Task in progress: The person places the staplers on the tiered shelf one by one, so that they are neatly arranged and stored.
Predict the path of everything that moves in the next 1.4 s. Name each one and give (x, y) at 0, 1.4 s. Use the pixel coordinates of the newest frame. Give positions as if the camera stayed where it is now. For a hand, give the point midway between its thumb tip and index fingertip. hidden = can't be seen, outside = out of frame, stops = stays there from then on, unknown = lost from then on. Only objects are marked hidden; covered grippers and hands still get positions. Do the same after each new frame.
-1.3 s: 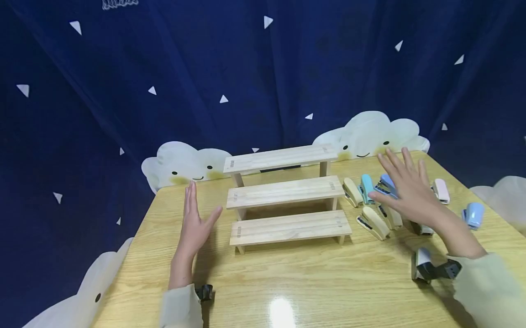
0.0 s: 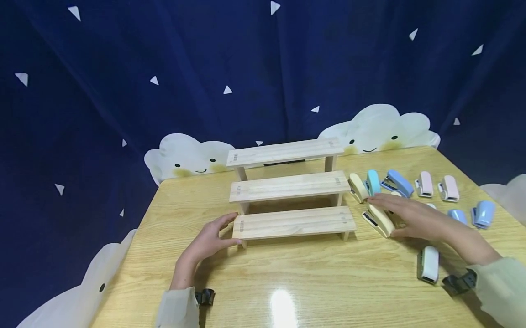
cream stapler: (379, 220) (378, 179)
right hand: (380, 218) (384, 177)

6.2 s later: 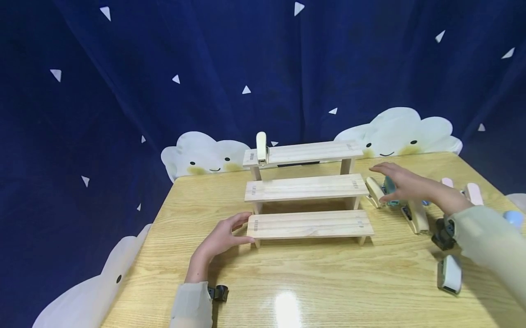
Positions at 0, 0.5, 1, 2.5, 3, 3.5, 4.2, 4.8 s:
cream stapler: (375, 191) (374, 191) (377, 190) (340, 139) (307, 144) (293, 145) (288, 145) (288, 145)
right hand: (376, 184) (375, 190) (379, 190) (348, 138) (314, 143) (297, 144) (292, 143) (346, 140)

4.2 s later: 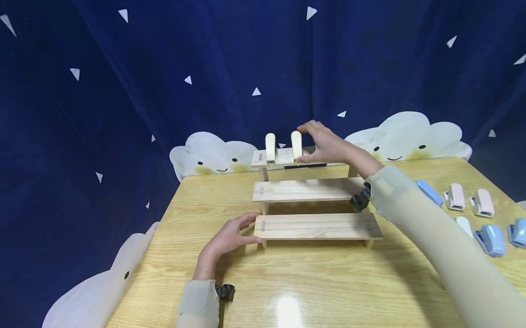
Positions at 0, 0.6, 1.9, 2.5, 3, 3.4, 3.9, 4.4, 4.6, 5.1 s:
turquoise stapler: (398, 193) (398, 193) (399, 193) (399, 193) (399, 193) (399, 183) (402, 160) (371, 144) (355, 142) (331, 144)
right hand: (301, 145) (356, 143) (401, 190) (400, 192) (400, 192) (403, 181) (410, 160) (380, 144) (362, 142) (338, 142)

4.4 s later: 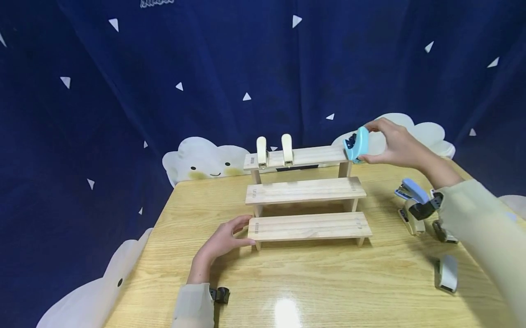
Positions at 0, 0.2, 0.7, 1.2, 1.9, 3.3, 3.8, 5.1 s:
turquoise stapler: (358, 145) (342, 143) (320, 145) (314, 147) stops
cream stapler: (413, 220) (413, 220) (413, 220) (413, 220) (413, 220) (412, 215) (412, 216) (401, 169)
right hand: (366, 144) (349, 143) (326, 144) (316, 146) (329, 144) (412, 211) (414, 216) (408, 169)

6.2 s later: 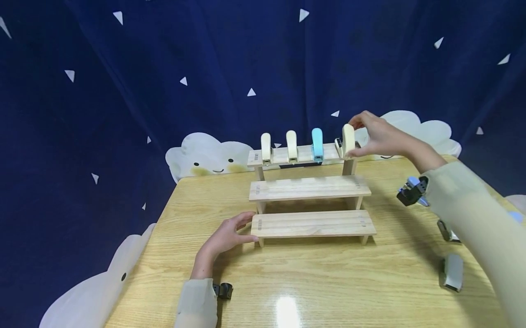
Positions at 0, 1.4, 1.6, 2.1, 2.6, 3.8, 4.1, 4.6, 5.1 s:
long periwinkle blue stapler: (417, 190) (417, 190) (417, 190) (417, 190) (419, 190) (418, 170) (404, 158) (355, 158) (300, 169)
right hand: (352, 141) (395, 163) (403, 172) (413, 186) (421, 189) (425, 170) (410, 158) (362, 158) (305, 169)

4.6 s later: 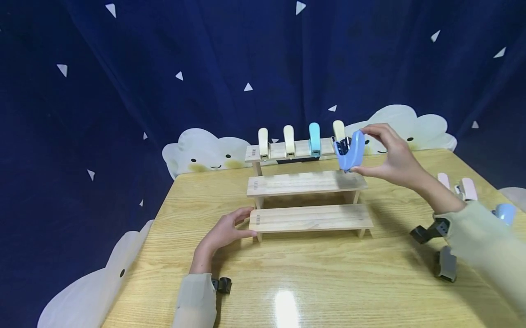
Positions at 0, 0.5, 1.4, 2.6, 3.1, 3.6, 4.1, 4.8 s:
long periwinkle blue stapler: (352, 153) (297, 164) (268, 179) stops
right hand: (360, 152) (302, 164) (268, 180) (270, 177) (324, 171) (396, 187) (433, 225) (447, 261)

